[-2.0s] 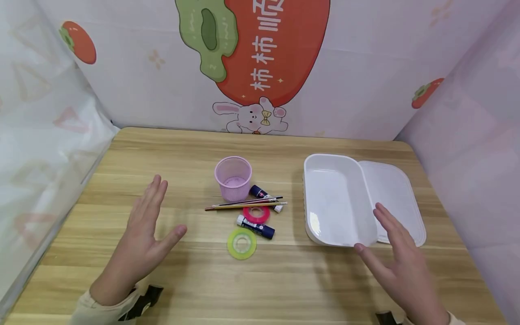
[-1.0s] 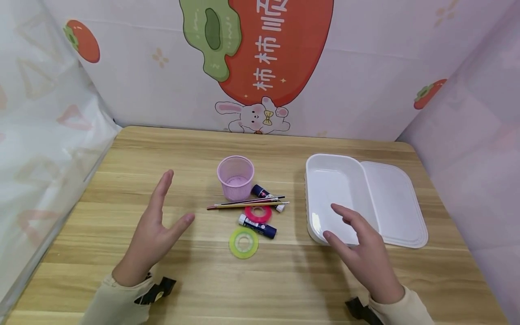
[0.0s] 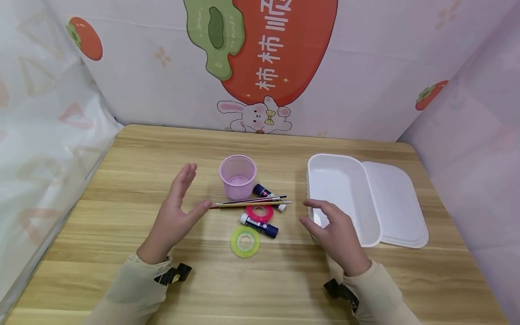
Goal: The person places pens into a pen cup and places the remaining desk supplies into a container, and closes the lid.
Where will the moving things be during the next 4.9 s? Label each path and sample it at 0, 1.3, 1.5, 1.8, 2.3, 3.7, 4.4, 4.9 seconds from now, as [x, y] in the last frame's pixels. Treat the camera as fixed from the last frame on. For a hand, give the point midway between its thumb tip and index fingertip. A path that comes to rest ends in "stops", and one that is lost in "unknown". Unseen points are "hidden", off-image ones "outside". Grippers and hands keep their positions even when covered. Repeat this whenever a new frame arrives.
left hand: [199, 182] [219, 175] [220, 173] [225, 171] [228, 171] stops
right hand: [304, 212] [280, 202] [276, 203] [277, 200] [283, 193] [284, 188] [285, 187] [287, 191]

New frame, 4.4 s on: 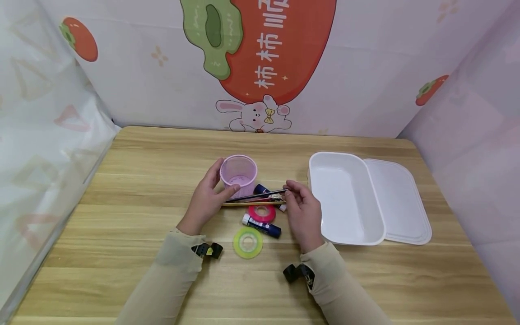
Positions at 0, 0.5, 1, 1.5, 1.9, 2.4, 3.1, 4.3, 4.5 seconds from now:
dark navy pencil: [256, 196] [259, 196] [266, 195] [270, 192] [271, 192] [274, 184] [266, 176] [251, 177] [251, 177]
right hand: [286, 187] [289, 190] [296, 188] [304, 188] [308, 189] [313, 183] [296, 170] [276, 170] [277, 173]

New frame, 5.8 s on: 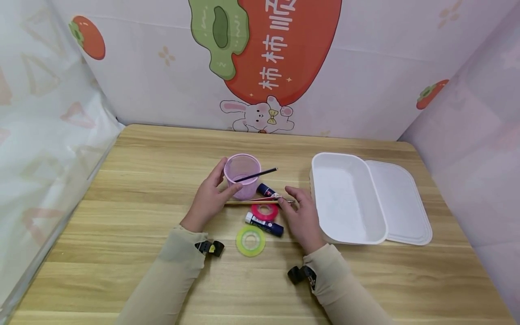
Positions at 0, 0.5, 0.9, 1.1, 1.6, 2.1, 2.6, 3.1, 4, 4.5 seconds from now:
yellow pencil: [259, 202] [259, 202] [259, 202] [260, 202] [260, 202] [259, 202] [263, 203] [263, 199] [269, 195] [275, 185]
right hand: [283, 193] [288, 196] [288, 198] [288, 198] [288, 197] [286, 200] [290, 198] [291, 191] [301, 191] [311, 182]

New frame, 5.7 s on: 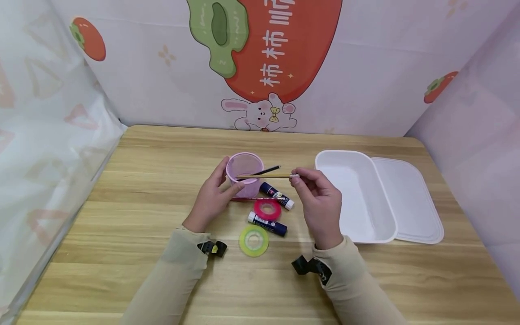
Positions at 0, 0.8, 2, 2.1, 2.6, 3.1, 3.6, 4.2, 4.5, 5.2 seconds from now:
right hand: [294, 175] [282, 175] [282, 188] [284, 189] [286, 193] [283, 196] [282, 199] [282, 199] [283, 197] [281, 195]

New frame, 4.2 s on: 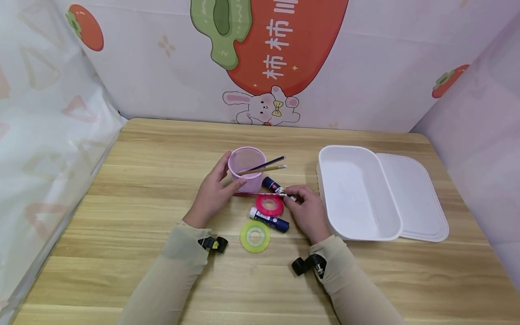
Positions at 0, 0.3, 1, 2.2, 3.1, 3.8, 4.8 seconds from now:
red pencil: [255, 194] [256, 193] [256, 191] [260, 193] [269, 194] [284, 184] [276, 171]
right hand: [284, 195] [285, 194] [284, 191] [289, 189] [304, 187] [323, 179] [308, 167]

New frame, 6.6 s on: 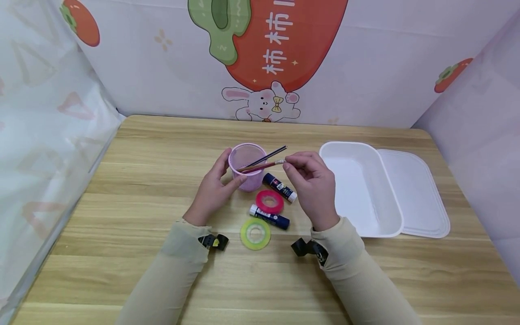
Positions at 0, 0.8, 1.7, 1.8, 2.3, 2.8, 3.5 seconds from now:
right hand: [285, 162] [299, 176] [347, 180] [352, 179] [365, 177] [376, 179] [390, 181]

